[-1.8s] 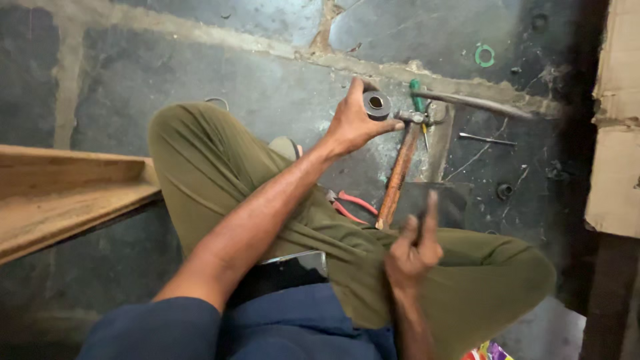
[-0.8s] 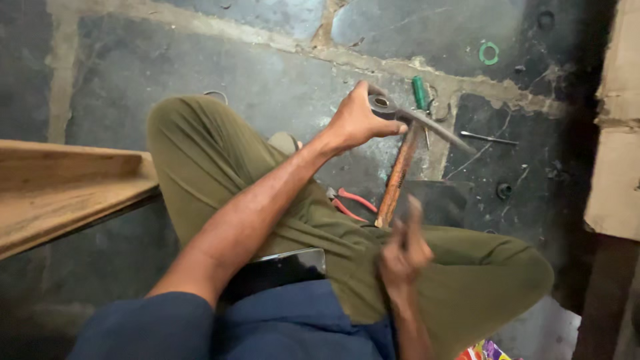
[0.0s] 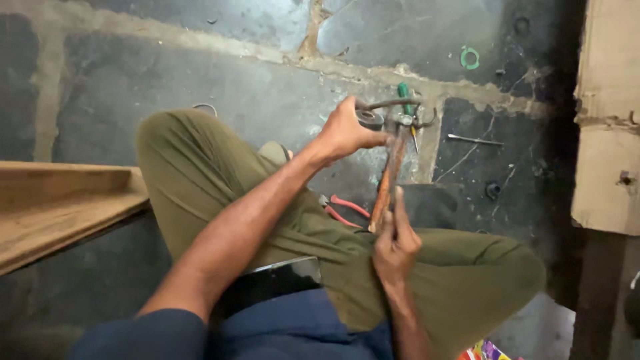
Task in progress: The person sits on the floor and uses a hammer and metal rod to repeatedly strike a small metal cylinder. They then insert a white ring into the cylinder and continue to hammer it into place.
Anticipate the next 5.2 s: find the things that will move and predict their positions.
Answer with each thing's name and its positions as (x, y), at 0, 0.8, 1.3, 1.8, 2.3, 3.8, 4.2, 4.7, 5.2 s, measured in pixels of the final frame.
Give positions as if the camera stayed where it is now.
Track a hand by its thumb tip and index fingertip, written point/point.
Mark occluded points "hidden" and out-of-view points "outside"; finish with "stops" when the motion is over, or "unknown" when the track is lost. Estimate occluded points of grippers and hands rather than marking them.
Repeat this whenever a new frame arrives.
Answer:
steel T-handle wrench: (394, 150) (410, 161) (430, 167) (470, 183) (389, 156) (390, 163) (393, 166) (421, 163) (468, 175)
left hand: (389, 139)/(367, 111) (388, 138)/(367, 105) (390, 135)/(367, 111) (389, 140)/(369, 111) (389, 147)/(370, 120) (389, 140)/(369, 113) (389, 144)/(369, 117) (388, 139)/(375, 104) (378, 127)/(366, 99)
right hand: (392, 223)/(404, 202) (393, 220)/(406, 198) (404, 230)/(421, 207) (414, 231)/(436, 208) (391, 225)/(403, 202) (389, 221)/(401, 197) (393, 229)/(404, 209) (402, 235)/(414, 210) (417, 246)/(435, 223)

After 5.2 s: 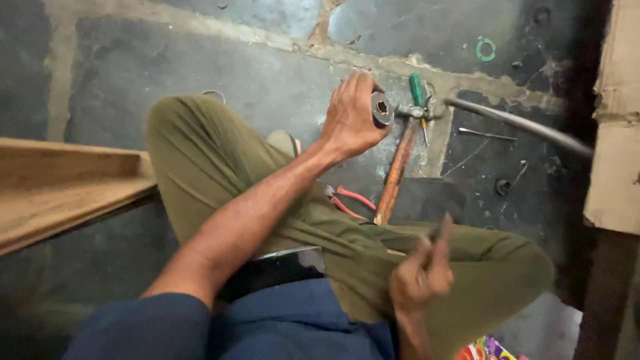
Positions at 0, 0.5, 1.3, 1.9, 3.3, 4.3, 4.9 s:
steel T-handle wrench: (478, 170) (455, 187) (404, 157) (401, 156) (395, 159) (398, 159) (418, 151)
left hand: (387, 119)/(376, 89) (380, 122)/(375, 93) (390, 119)/(378, 90) (392, 124)/(383, 90) (394, 125)/(381, 89) (399, 123)/(384, 90) (400, 127)/(387, 90)
right hand: (422, 239)/(442, 218) (410, 230)/(426, 208) (402, 226)/(413, 206) (397, 219)/(407, 194) (395, 216)/(404, 195) (403, 216)/(412, 193) (409, 243)/(419, 216)

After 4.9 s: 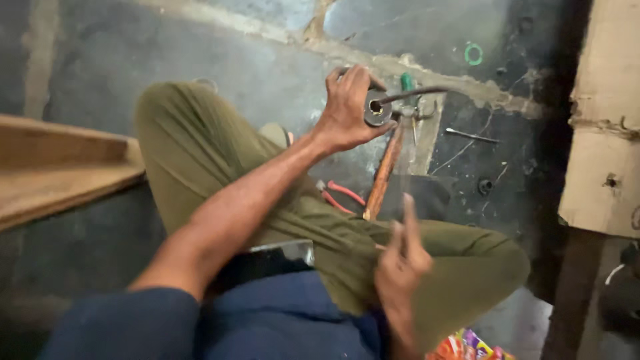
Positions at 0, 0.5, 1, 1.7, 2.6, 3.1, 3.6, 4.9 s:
dark metal cylinder with center hole: (375, 108) (375, 110) (357, 105) (357, 77) (371, 98) (362, 99) (378, 105) (364, 94)
steel T-handle wrench: (406, 150) (408, 160) (451, 148) (448, 133) (395, 137) (383, 145) (419, 140) (413, 124)
left hand: (390, 126)/(378, 89) (394, 129)/(379, 94) (346, 62)/(375, 84) (352, 73)/(370, 73) (390, 114)/(374, 82) (383, 111)/(365, 84) (399, 120)/(376, 87) (390, 116)/(363, 80)
right hand: (395, 239)/(406, 213) (399, 222)/(408, 200) (429, 195)/(416, 184) (420, 193)/(412, 181) (392, 204)/(399, 184) (385, 199)/(389, 177) (407, 232)/(417, 211) (425, 188)/(427, 171)

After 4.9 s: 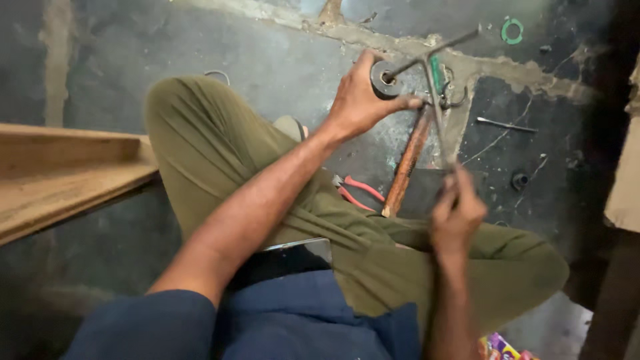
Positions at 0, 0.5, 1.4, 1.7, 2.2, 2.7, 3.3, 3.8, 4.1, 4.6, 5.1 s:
dark metal cylinder with center hole: (386, 80) (384, 111) (379, 123) (383, 124) (392, 127) (401, 131) stops
steel T-handle wrench: (440, 120) (505, 130) (486, 143) stops
short thin metal rod: (507, 125) (507, 125) (508, 129) (494, 126) (464, 120) (424, 111) (423, 130) (422, 133) (419, 132) stops
ball-peen hammer with wooden handle: (411, 153) (411, 153) (411, 153) (411, 153) (411, 153) (396, 148) (499, 197) (512, 234) (450, 205) (494, 218) (513, 231)
left hand: (415, 104)/(385, 65) (389, 132)/(381, 93) (362, 145)/(368, 104) (397, 152)/(420, 137) (392, 138)/(400, 128) (385, 115)/(391, 103) (379, 124)/(392, 115) (375, 123)/(390, 115) stops
right hand: (451, 182)/(454, 163) (468, 158)/(472, 157) (498, 148)/(511, 145) (429, 174)/(430, 163) (425, 152)/(440, 143) (379, 156)/(404, 142) (447, 194)/(482, 178) (434, 223)/(474, 208) (418, 218)/(438, 193) (440, 214)/(491, 201) (428, 206)/(479, 192)

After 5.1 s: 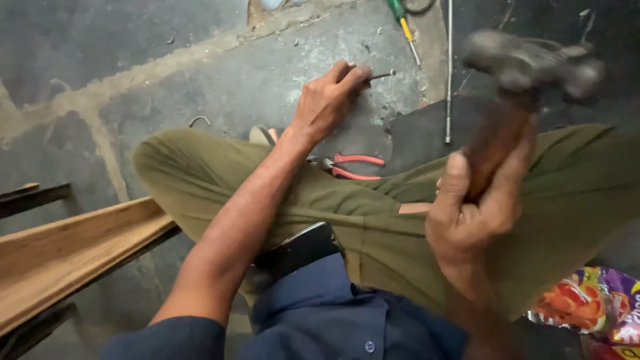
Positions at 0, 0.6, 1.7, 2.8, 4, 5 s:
short thin metal rod: (371, 78) (316, 42) (345, 72) (351, 75) (356, 78) (340, 68)
ball-peen hammer with wooden handle: (497, 140) (446, 124) (445, 125) (462, 145) (442, 129) (460, 119)
left hand: (356, 87)/(366, 73) (333, 61)/(331, 55) (345, 80)/(344, 69) (353, 83)/(356, 70) (352, 85)/(353, 73) (341, 75)/(344, 66)
right hand: (420, 148)/(467, 108) (427, 140)/(455, 100) (426, 145)/(454, 107) (434, 159)/(486, 121) (423, 142)/(471, 94) (439, 135)/(476, 98)

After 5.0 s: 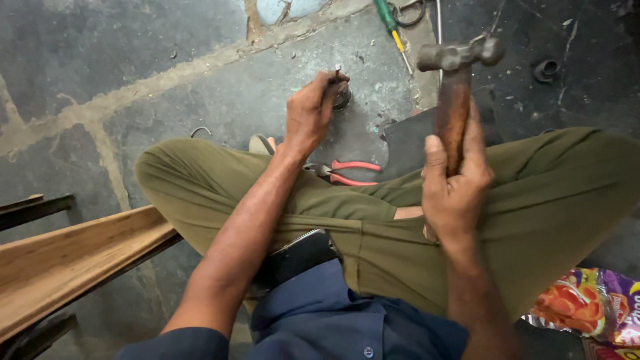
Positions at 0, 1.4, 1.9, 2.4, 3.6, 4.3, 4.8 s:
short thin metal rod: (336, 79) (312, 60) (333, 59) (286, 55) (328, 76) (355, 77) (369, 75)
ball-peen hammer with wooden handle: (452, 125) (455, 110) (471, 117) (461, 114) (459, 116) (454, 110) (404, 103)
left hand: (338, 85)/(341, 76) (322, 72)/(322, 68) (344, 109)/(330, 74) (301, 66)/(311, 68) (343, 82)/(337, 80) (362, 85)/(351, 80) (377, 78)/(366, 73)
right hand: (433, 140)/(467, 104) (430, 137)/(470, 96) (460, 124)/(483, 91) (447, 127)/(471, 91) (446, 126)/(469, 89) (437, 133)/(469, 87) (405, 113)/(410, 49)

